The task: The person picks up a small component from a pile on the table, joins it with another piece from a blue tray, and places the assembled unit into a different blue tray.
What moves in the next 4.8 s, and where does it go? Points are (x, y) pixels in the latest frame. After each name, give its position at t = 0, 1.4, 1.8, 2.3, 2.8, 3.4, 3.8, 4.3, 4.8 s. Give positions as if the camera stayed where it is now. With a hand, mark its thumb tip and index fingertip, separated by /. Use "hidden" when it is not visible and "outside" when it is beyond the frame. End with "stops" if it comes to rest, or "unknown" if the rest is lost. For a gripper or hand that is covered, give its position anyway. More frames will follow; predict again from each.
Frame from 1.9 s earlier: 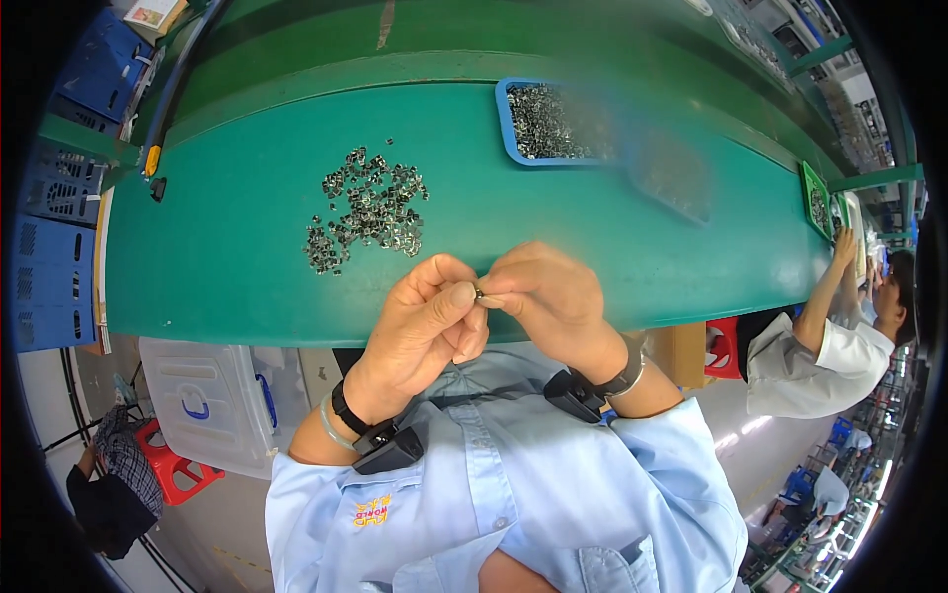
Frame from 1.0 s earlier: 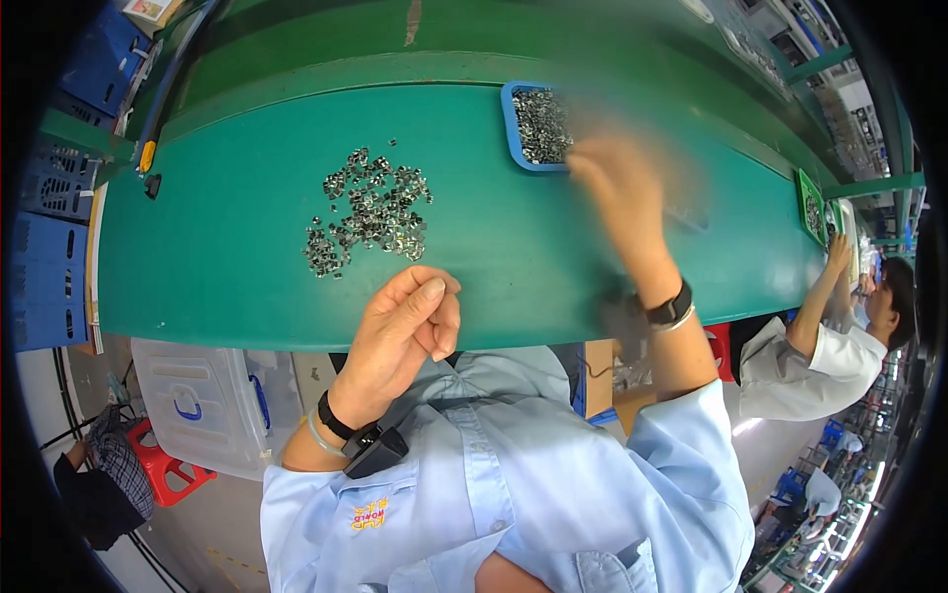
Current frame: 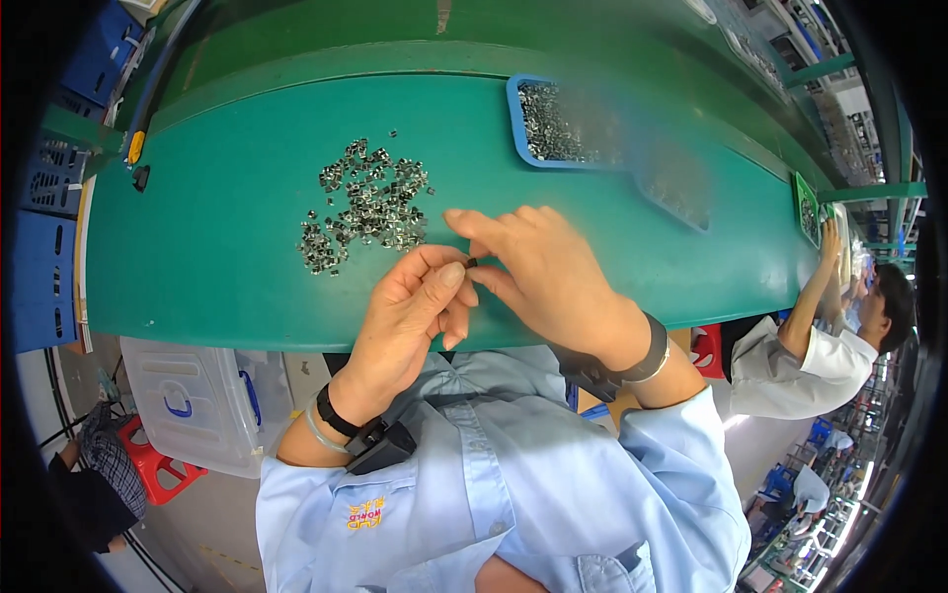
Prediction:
small black and silver component: (471, 262) (482, 284) (484, 288) (482, 289) (486, 299) (487, 297) (498, 289) hidden hidden
left hand: (453, 267)/(468, 264) (465, 280)/(487, 287) (469, 279)/(475, 290) (467, 281)/(469, 292) (464, 287)/(477, 292) (470, 286)/(475, 299) (479, 279)/(489, 290) (439, 288)/(448, 289) (418, 288)/(430, 287)
right hand: (479, 272)/(458, 228) (494, 288)/(498, 274) (487, 295)/(493, 285) (492, 295)/(495, 284) (490, 307)/(498, 294) (487, 305)/(494, 292) (495, 297)/(501, 287) (589, 140)/(592, 131) (445, 202)/(447, 190)

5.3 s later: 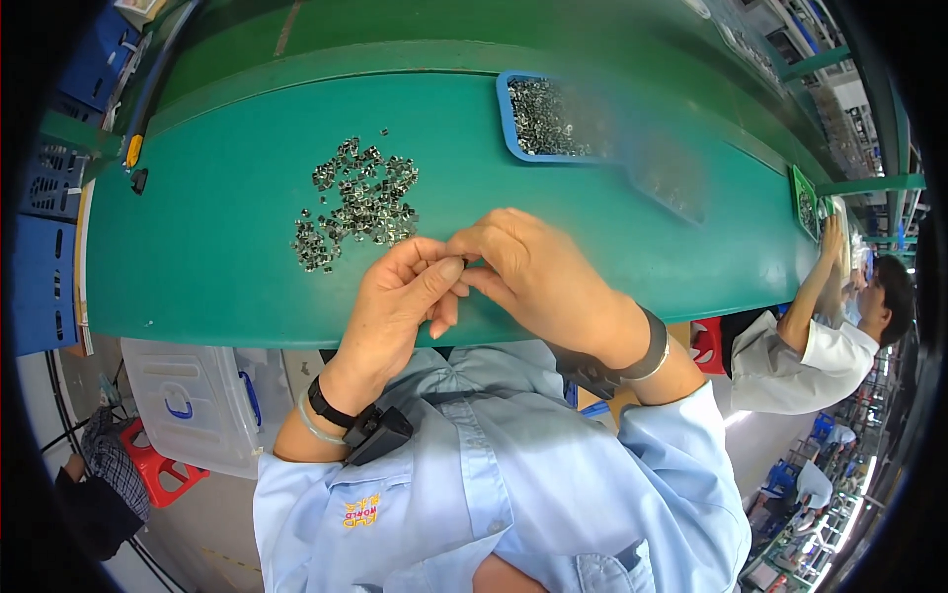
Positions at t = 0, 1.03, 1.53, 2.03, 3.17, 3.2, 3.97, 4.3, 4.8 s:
small black and silver component: (465, 262) (468, 287) (467, 291) (472, 289) (474, 288) (476, 286) hidden hidden hidden
small black and silver component: hidden hidden hidden hidden hidden hidden hidden (420, 216) (458, 257)
left hand: (450, 258)/(459, 258) (457, 282)/(461, 283) (456, 283)/(451, 291) (447, 283)/(459, 285) (455, 282)/(466, 286) (454, 282)/(466, 285) (414, 284)/(427, 281) (409, 288)/(420, 287) (440, 247)/(456, 250)
right hand: (468, 276)/(461, 252) (477, 294)/(477, 280) (471, 307)/(471, 290) (478, 302)/(478, 289) (482, 297)/(485, 284) (482, 296)/(486, 283) (574, 134)/(575, 125) (435, 219)/(434, 203) (478, 266)/(474, 245)

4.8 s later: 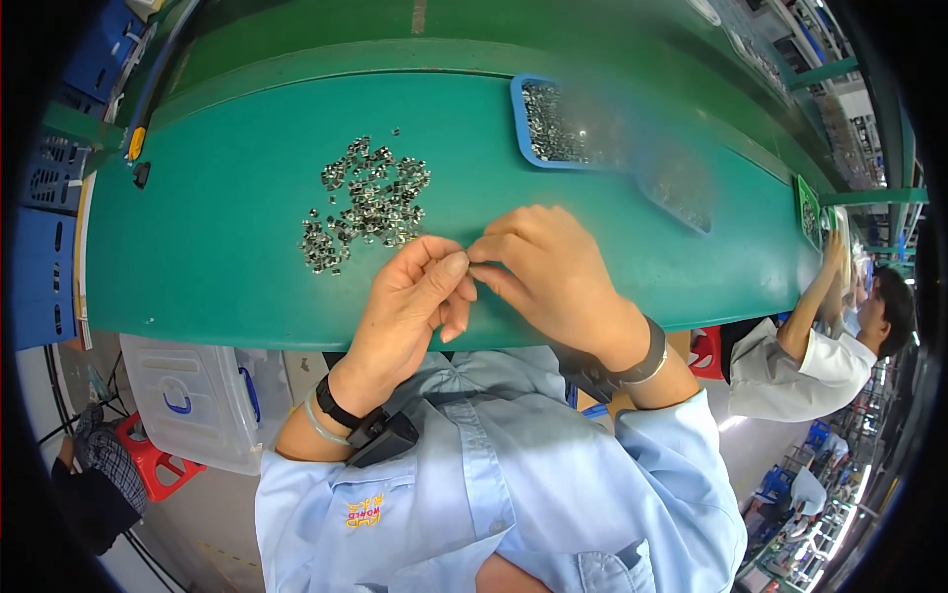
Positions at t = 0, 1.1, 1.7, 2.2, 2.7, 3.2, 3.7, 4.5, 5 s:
small black and silver component: (470, 262) (477, 279) (482, 280) (485, 285) (479, 305) (485, 275) hidden hidden hidden
left hand: (453, 253)/(468, 255) (456, 268)/(478, 278) (465, 273)/(475, 276) (468, 278)/(474, 281) (455, 291)/(474, 293) (470, 275)/(474, 284) (416, 295)/(429, 299) (463, 269)/(478, 274) (465, 283)/(473, 291)
right hand: (489, 272)/(487, 251) (489, 286)/(491, 274) (489, 287)/(491, 272) (496, 289)/(496, 279) (485, 309)/(490, 296) (504, 272)/(509, 265) (478, 228)/(473, 213) (489, 287)/(493, 270) (490, 302)/(495, 288)

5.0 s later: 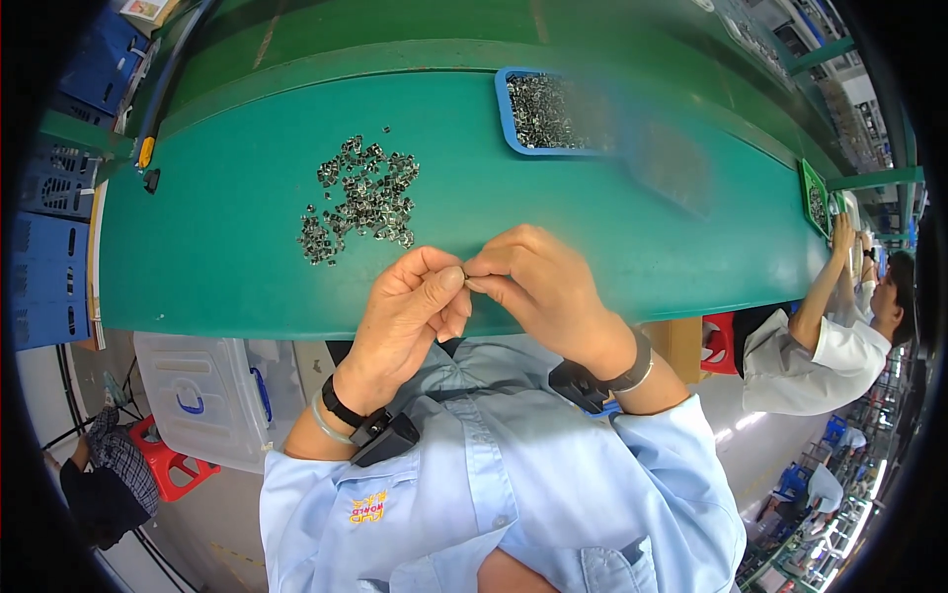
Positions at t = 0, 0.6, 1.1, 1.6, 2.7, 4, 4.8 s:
small black and silver component: (467, 277) (464, 274) (466, 286) (542, 203) hidden hidden hidden
small black and silver component: hidden hidden hidden hidden (482, 199) (459, 249) (476, 274)
left hand: (449, 266)/(459, 275) (441, 268)/(452, 278) (445, 270)/(452, 284) (430, 270)/(450, 269) (412, 290)/(426, 291) (438, 244)/(459, 249) (458, 264)/(470, 272)
right hand: (477, 285)/(478, 270) (473, 283)/(475, 269) (471, 291)/(475, 279) (546, 191)/(554, 183) (495, 204)/(484, 185) (470, 255)/(470, 238) (487, 280)/(489, 265)

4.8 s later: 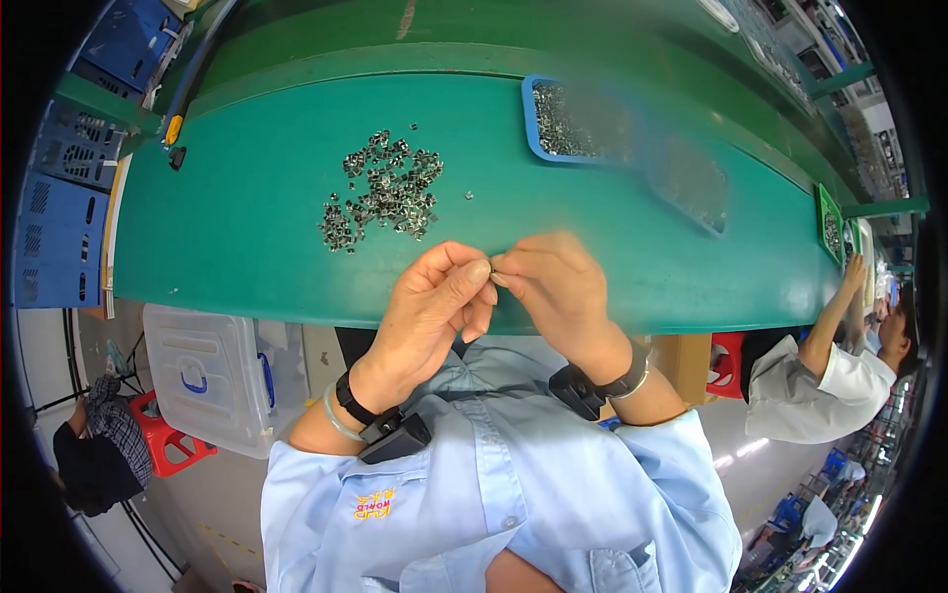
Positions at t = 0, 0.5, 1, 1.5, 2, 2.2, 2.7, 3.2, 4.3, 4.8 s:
small black and silver component: (468, 196) (468, 196) (468, 196) (468, 196) (468, 196) (468, 196) (486, 232) (488, 261) (484, 272) (488, 273)
left hand: (476, 260)/(486, 269) (482, 268)/(485, 276) (472, 270)/(492, 279) (473, 267)/(489, 270) (443, 253)/(462, 260) (435, 258)/(451, 261) (456, 253)/(471, 251) (476, 262)/(483, 259) (471, 260)/(474, 272) (463, 260)/(481, 267)
right hand: (502, 279)/(506, 264) (504, 281)/(506, 267) (501, 291)/(506, 279) (500, 287)/(503, 276) (590, 146)/(596, 141) (514, 181)/(514, 168) (493, 232)/(491, 228) (500, 262)/(500, 247) (488, 279)/(494, 267) (491, 284)/(500, 273)

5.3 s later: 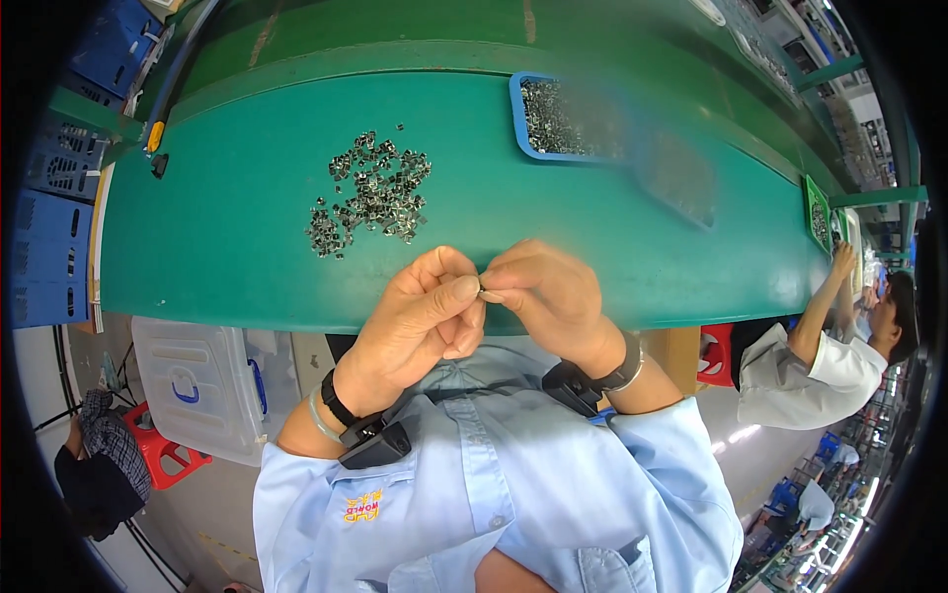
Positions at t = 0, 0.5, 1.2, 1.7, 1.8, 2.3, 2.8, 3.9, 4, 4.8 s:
small black and silver component: hidden hidden hidden (430, 199) (453, 205) (472, 250) (474, 256) (478, 266) (477, 267) (480, 275)
left hand: (458, 274)/(468, 285) (436, 262)/(451, 270) (425, 275)/(438, 276) (426, 270)/(439, 272) (429, 264)/(444, 267) (453, 248)/(467, 257) (447, 253)/(460, 263) (463, 259)/(467, 267) stops
right hand: (485, 292)/(492, 280) (562, 194)/(565, 184) (450, 204)/(448, 193) (441, 204)/(441, 188) (459, 217)/(460, 202) (479, 254)/(478, 239) (481, 269)/(478, 250) (489, 275)/(492, 263) (489, 275)/(492, 262) (484, 281)/(489, 269)

